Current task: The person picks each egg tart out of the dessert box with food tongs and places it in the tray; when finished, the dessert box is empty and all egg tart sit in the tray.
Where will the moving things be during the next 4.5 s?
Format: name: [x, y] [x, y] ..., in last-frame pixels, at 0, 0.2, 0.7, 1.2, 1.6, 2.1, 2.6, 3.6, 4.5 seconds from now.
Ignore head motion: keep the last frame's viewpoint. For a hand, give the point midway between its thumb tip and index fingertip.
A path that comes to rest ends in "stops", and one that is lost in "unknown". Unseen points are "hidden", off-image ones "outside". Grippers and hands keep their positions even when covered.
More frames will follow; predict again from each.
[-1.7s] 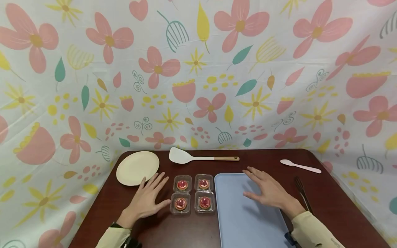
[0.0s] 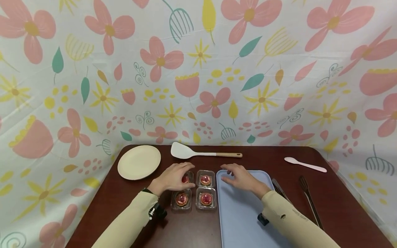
left hand: [201, 177] [202, 176] [206, 176] [208, 176] stops
right hand: [228, 174] [225, 173] [222, 172] [221, 170] [219, 171] stops

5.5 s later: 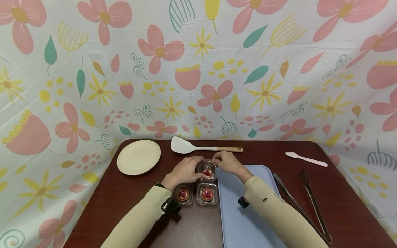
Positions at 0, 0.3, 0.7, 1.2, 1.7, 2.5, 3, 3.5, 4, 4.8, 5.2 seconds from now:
clear plastic box lid: [207, 169] [207, 167] [207, 167] [208, 167] [208, 167] [208, 169] [209, 171] [208, 172] [208, 174] [207, 181] [207, 185]
left hand: [212, 167] [212, 166] [213, 166] [214, 167] [214, 167] [214, 169] [214, 171] [214, 173] [214, 175] [215, 183] [216, 185]
right hand: [219, 161] [219, 160] [220, 159] [221, 160] [222, 159] [223, 164] [221, 168] [220, 172] [220, 173] [220, 179] [219, 185]

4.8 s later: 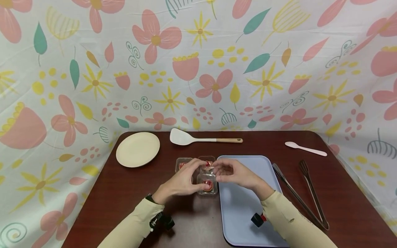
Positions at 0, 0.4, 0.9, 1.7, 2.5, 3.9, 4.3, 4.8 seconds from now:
clear plastic box lid: [207, 174] [207, 177] [208, 184] [209, 195] [208, 202] [207, 205] stops
left hand: [215, 175] [216, 178] [216, 184] [213, 195] [212, 203] [211, 206] stops
right hand: [220, 172] [219, 177] [219, 184] [217, 195] [216, 203] [215, 207] stops

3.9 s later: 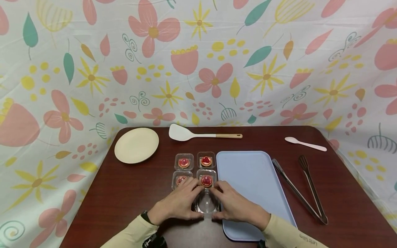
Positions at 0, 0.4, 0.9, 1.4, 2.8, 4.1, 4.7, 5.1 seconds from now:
left hand: [211, 202] [211, 203] [211, 204] [211, 204] [215, 184] [216, 177] stops
right hand: [215, 203] [215, 203] [215, 203] [216, 200] [219, 172] [220, 171] stops

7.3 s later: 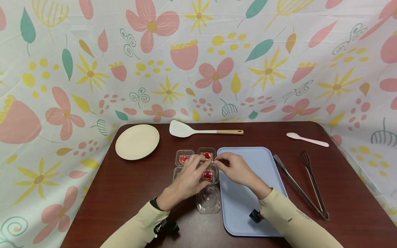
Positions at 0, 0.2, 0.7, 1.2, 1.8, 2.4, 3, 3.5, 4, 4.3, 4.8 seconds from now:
clear plastic box lid: [208, 170] [208, 170] [208, 172] [209, 174] [209, 175] [209, 178] [208, 189] [209, 197] [211, 207] [211, 213] [211, 220]
left hand: [218, 172] [218, 172] [219, 174] [221, 175] [220, 177] [215, 178] [214, 188] [215, 197] [215, 207] [214, 214] [214, 220]
right hand: [220, 162] [221, 163] [221, 168] [219, 173] [222, 172] [224, 174] [222, 185] [221, 195] [222, 206] [221, 213] [220, 220]

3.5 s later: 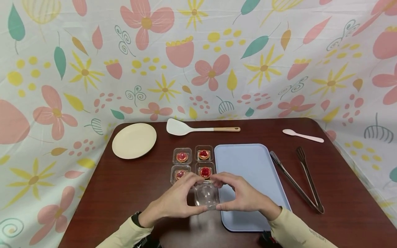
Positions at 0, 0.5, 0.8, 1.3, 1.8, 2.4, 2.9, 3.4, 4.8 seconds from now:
clear plastic box lid: [207, 194] [209, 203] [209, 210] [209, 217] [209, 220] stops
left hand: [213, 194] [213, 204] [212, 211] [212, 217] [212, 220] [212, 222] [212, 221] [211, 218] [191, 181]
right hand: [218, 192] [219, 203] [219, 210] [218, 217] [217, 222] [217, 222] [218, 222] [216, 214] [198, 172]

